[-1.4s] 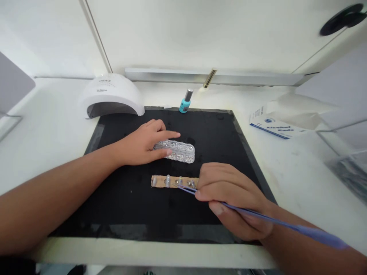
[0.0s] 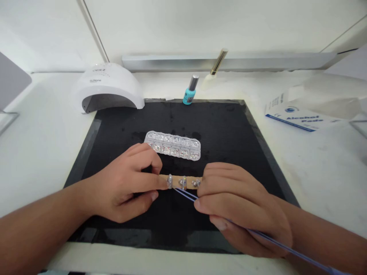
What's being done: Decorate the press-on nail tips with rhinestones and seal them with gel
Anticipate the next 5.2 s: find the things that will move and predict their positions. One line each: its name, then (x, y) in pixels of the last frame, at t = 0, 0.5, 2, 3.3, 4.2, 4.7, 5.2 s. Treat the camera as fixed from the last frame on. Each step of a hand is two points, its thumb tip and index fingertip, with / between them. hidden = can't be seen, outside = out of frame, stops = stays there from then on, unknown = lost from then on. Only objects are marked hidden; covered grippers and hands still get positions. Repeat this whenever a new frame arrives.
blue tweezers: (247, 230) (245, 230) (299, 174) (270, 127) (265, 129) (258, 140) (263, 130)
left hand: (152, 186)/(178, 186) (152, 189)/(177, 189) (148, 168)/(146, 173) (160, 156)/(175, 145) (171, 153)/(169, 145) (171, 150)/(167, 144) (172, 149)/(168, 143)
right hand: (211, 207)/(201, 213) (211, 210)/(200, 214) (252, 168)/(234, 164) (242, 122)/(238, 121) (241, 124)/(233, 124) (253, 135)/(237, 132) (249, 118)/(223, 119)

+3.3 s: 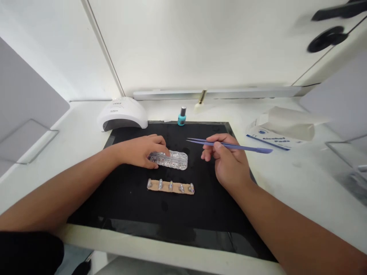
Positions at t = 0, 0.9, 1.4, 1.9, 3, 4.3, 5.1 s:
blue tweezers: (228, 146) (220, 147) (206, 153) (208, 147) (200, 139) hidden (189, 157)
left hand: (156, 166)/(168, 158) (164, 163)/(163, 157) (164, 161)/(162, 157) (165, 161)/(163, 156) (166, 152)/(166, 154) stops
right hand: (210, 141)/(208, 141) (207, 143)/(203, 143) (204, 150)/(196, 148) (203, 140)/(190, 140) (195, 132)/(188, 136) unknown

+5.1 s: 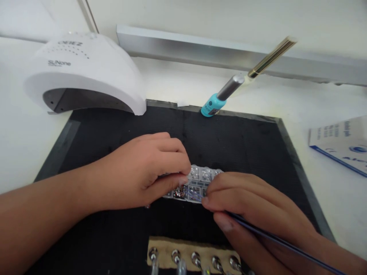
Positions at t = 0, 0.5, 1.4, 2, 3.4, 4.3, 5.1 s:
blue tweezers: (270, 238) (266, 239) (265, 241) (271, 243) (269, 233) (302, 206) hidden
clear rhinestone compartment box: (188, 183) (188, 183) (188, 183) (188, 183) (189, 183) (197, 183) (182, 190)
left hand: (187, 174)/(182, 183) (187, 175)/(183, 184) (186, 175)/(182, 183) (187, 175)/(183, 183) (187, 175)/(183, 183) (181, 193)/(184, 187) (122, 244)/(140, 247)
right hand: (211, 207)/(202, 207) (217, 211)/(206, 217) (216, 213)/(206, 216) (217, 213)/(206, 217) (224, 212)/(213, 213) (267, 206)/(233, 196) unknown

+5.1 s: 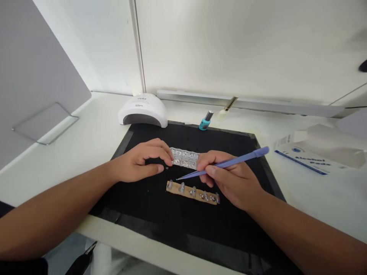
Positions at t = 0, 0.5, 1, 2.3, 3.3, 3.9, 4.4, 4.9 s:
blue tweezers: (221, 166) (207, 166) (206, 166) (214, 153) (222, 150) stops
left hand: (163, 166)/(170, 167) (169, 191)/(168, 180) (167, 189)/(170, 188) (167, 187)/(168, 190) (167, 186)/(169, 191) (165, 185)/(168, 187) (165, 186)/(169, 190) (166, 185)/(170, 190)
right hand: (202, 167)/(199, 170) (191, 168)/(189, 175) (190, 171)/(188, 177) (205, 153)/(203, 158) (208, 148)/(207, 152) stops

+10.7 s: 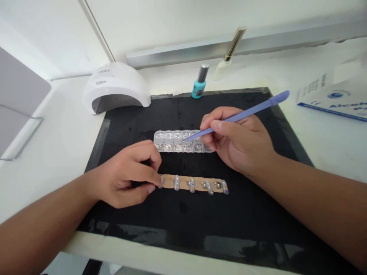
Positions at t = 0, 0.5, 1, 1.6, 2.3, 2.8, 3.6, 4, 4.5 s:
left hand: (152, 180)/(160, 188) (152, 180)/(162, 188) (150, 180)/(161, 187) (156, 177)/(161, 186) (156, 177)/(158, 184) (160, 177)/(160, 182) (154, 176)/(155, 177) (149, 177)/(151, 176) (157, 178)/(157, 181)

